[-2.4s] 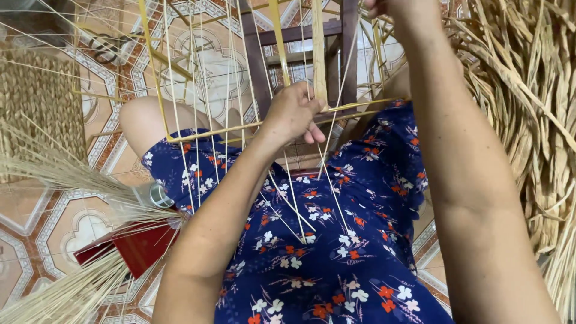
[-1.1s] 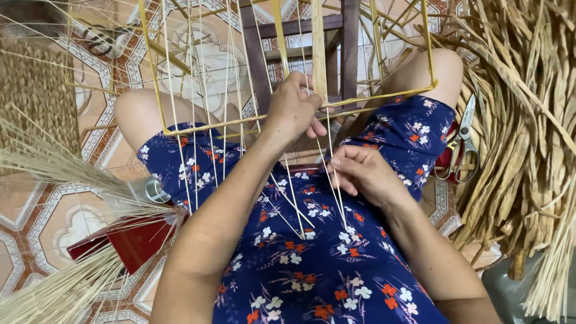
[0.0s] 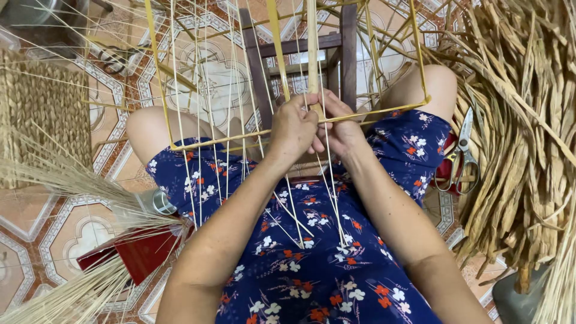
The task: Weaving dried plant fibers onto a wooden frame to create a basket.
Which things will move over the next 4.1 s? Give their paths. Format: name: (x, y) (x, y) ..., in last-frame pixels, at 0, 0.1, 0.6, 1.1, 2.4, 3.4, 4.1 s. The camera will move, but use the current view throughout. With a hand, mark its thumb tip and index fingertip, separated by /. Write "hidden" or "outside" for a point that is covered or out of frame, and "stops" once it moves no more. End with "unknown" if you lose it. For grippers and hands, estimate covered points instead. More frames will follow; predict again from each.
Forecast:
yellow rectangular basket frame: (279, 50) (278, 50) (278, 53) (280, 50) (279, 47) (277, 38) (284, 24)
flat dried fiber strip: (312, 40) (311, 41) (307, 53) (383, 134) (394, 142) (345, 33) (348, 23)
thin pale reed stick: (322, 90) (321, 91) (322, 79) (313, 76) (321, 74) (318, 77) (322, 63)
left hand: (315, 112)/(318, 100) (315, 112)/(321, 103) (318, 114)/(324, 112) (329, 124)/(325, 114) (329, 116)/(317, 88) (335, 108)/(332, 117) (339, 109)/(335, 116)
right hand: (324, 95)/(316, 93) (322, 97)/(318, 91) (322, 119)/(315, 112) (386, 136)/(382, 142) (405, 145)/(394, 156) unknown

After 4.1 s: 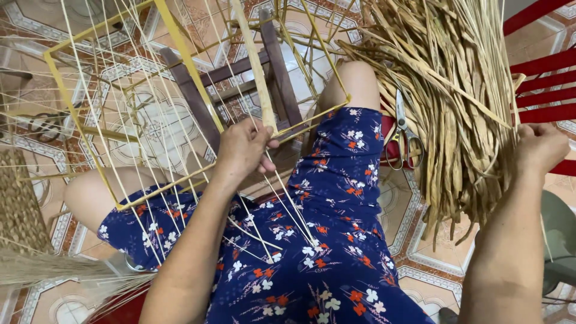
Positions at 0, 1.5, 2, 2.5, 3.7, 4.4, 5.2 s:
yellow rectangular basket frame: (189, 65) (189, 85) (192, 91) (194, 95) (192, 86) (190, 87) (187, 82)
flat dried fiber strip: (250, 50) (247, 64) (243, 68) (245, 80) (232, 65) (328, 136) (246, 76)
thin pale reed stick: (239, 90) (243, 100) (240, 98) (238, 97) (240, 98) (243, 93) (244, 101)
thin pale reed stick: (515, 103) hidden (266, 80) (264, 116) (258, 98) (248, 96) (250, 104)
left hand: (268, 128)/(268, 135) (265, 125)/(263, 130) (260, 124)/(261, 120) (260, 124)/(258, 120) (258, 127)/(268, 119) (274, 138)/(266, 127) (257, 122)/(259, 122)
right hand: (525, 130)/(527, 127) outside (257, 24)/(258, 35) (278, 149)/(277, 156) (259, 134)/(250, 108) (318, 115)/(315, 122) (297, 134)/(291, 134)

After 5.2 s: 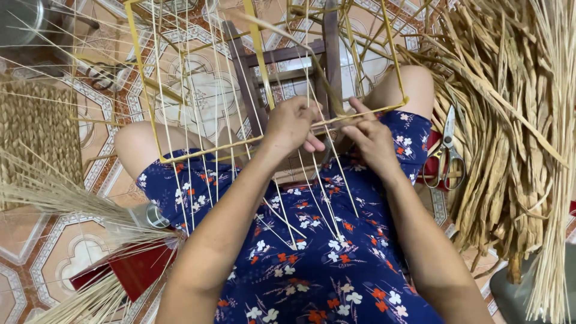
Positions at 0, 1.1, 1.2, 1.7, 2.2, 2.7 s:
yellow rectangular basket frame: (260, 56) (265, 57) (263, 57) (265, 56) (258, 44) (261, 45)
flat dried fiber strip: (315, 61) (412, 157) (402, 159) (419, 62) (399, 44) (400, 56)
thin pale reed stick: (308, 86) (298, 69) (294, 64) (299, 71) (310, 63) (312, 77)
thin pale reed stick: (313, 90) (317, 78) (313, 73) (348, 169) (341, 178) (346, 179)
left hand: (317, 109)/(317, 109) (310, 103)/(306, 82) (312, 101)/(312, 82) (328, 120)/(326, 107) (333, 108)/(329, 120) (336, 111)/(333, 120)
right hand: (348, 130)/(343, 129) (426, 156)/(417, 166) (420, 161)/(418, 172) (442, 63)/(414, 68) (545, 40)/(526, 51) outside

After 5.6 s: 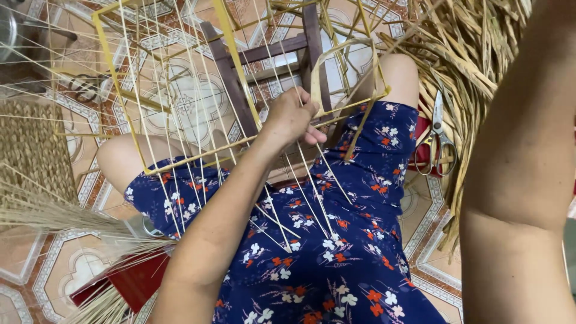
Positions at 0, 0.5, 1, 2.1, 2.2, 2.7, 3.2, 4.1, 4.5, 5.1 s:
yellow rectangular basket frame: (236, 59) (233, 64) (237, 70) (237, 72) (237, 73) (236, 66) (235, 66) (234, 62) stops
flat dried fiber strip: (358, 41) (352, 49) (334, 58) (343, 67) (341, 62) (338, 83) (370, 97) (381, 51) (350, 74) (363, 140)
thin pale reed stick: (288, 67) (292, 69) (290, 70) (289, 71) (288, 72) (289, 70) (301, 76) hidden hidden hidden
thin pale reed stick: (333, 176) (328, 179) (332, 183) (330, 180) (326, 174) (328, 181) (327, 181) (325, 178) (322, 176) (316, 172)
thin pale reed stick: hidden hidden (317, 78) (324, 112) (320, 100) (316, 92) (312, 85) (309, 74) (303, 75) (313, 78)
left hand: (316, 103)/(312, 106) (312, 106)/(312, 107) (314, 107)/(312, 105) (313, 108)/(310, 104) (312, 109)/(309, 104) (312, 108)/(313, 101) (323, 105)/(326, 115) (332, 126)/(324, 110) (328, 114)/(325, 116) (292, 106)/(290, 91)

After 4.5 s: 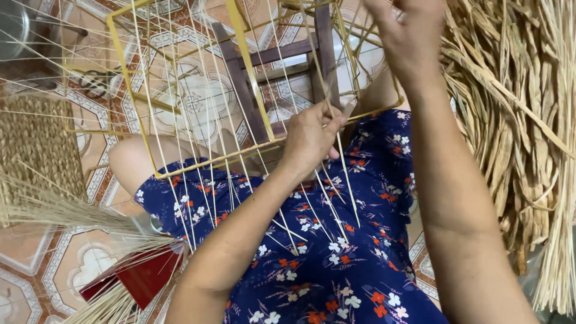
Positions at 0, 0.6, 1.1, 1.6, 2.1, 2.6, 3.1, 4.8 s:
yellow rectangular basket frame: (247, 63) (249, 62) (243, 57) (251, 52) (251, 52) (244, 56) (247, 54) (243, 58)
flat dried fiber strip: (369, 76) (378, 144) (408, 20) (325, 58) (336, 57) (331, 57) (334, 58) (335, 64)
thin pale reed stick: (320, 76) (330, 81) (336, 82) (315, 68) (318, 67) (314, 68) (317, 68) (324, 74)
left hand: (344, 117)/(340, 119) (308, 109)/(306, 93) (336, 116)/(328, 99) (341, 114)/(336, 118) (343, 114)/(339, 118) (340, 112)/(336, 118) (341, 112)/(338, 118) (342, 111)/(339, 114)

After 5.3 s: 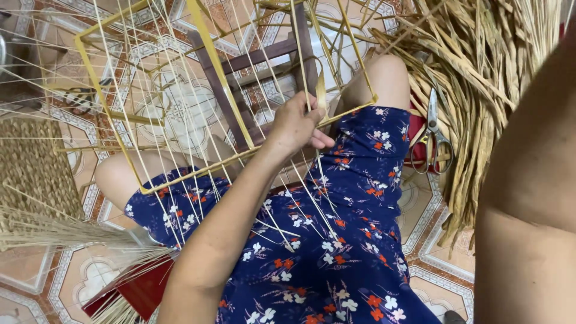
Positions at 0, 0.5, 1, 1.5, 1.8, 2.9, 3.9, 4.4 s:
yellow rectangular basket frame: (219, 72) (218, 73) (219, 77) (220, 85) (218, 82) (217, 72) stops
flat dried fiber strip: (317, 63) (309, 71) (307, 65) (309, 86) (319, 110) (359, 65) (358, 133) (369, 142)
thin pale reed stick: (302, 72) (301, 71) (300, 72) (299, 76) (298, 77) (309, 85) (305, 90) (293, 66)
thin pale reed stick: hidden hidden (322, 101) (324, 118) (316, 91) (303, 72) (309, 81) (307, 79)
left hand: (322, 109)/(319, 109) (320, 109)/(318, 110) (319, 108)/(315, 107) (315, 111)/(309, 103) (313, 112)/(313, 104) (332, 114)/(322, 111) (295, 94)/(302, 90) (320, 112)/(304, 87)

